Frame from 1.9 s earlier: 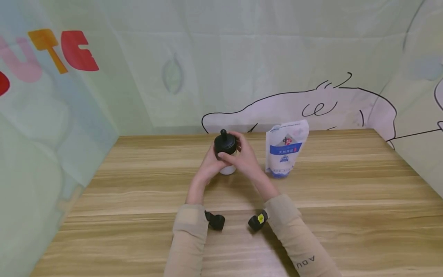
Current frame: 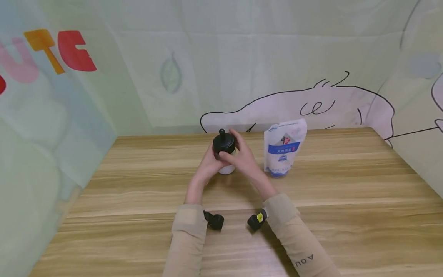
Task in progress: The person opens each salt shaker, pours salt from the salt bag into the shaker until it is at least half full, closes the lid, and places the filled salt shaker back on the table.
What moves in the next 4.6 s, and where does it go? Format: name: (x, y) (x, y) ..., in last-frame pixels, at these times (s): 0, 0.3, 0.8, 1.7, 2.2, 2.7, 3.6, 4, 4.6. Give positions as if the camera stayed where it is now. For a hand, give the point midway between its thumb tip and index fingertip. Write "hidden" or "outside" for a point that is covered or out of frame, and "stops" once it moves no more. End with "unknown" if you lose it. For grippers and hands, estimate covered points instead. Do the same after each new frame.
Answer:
left hand: (221, 148) (220, 148) (220, 148) (221, 149) (221, 149) (220, 149) (221, 152) (221, 157) (221, 158)

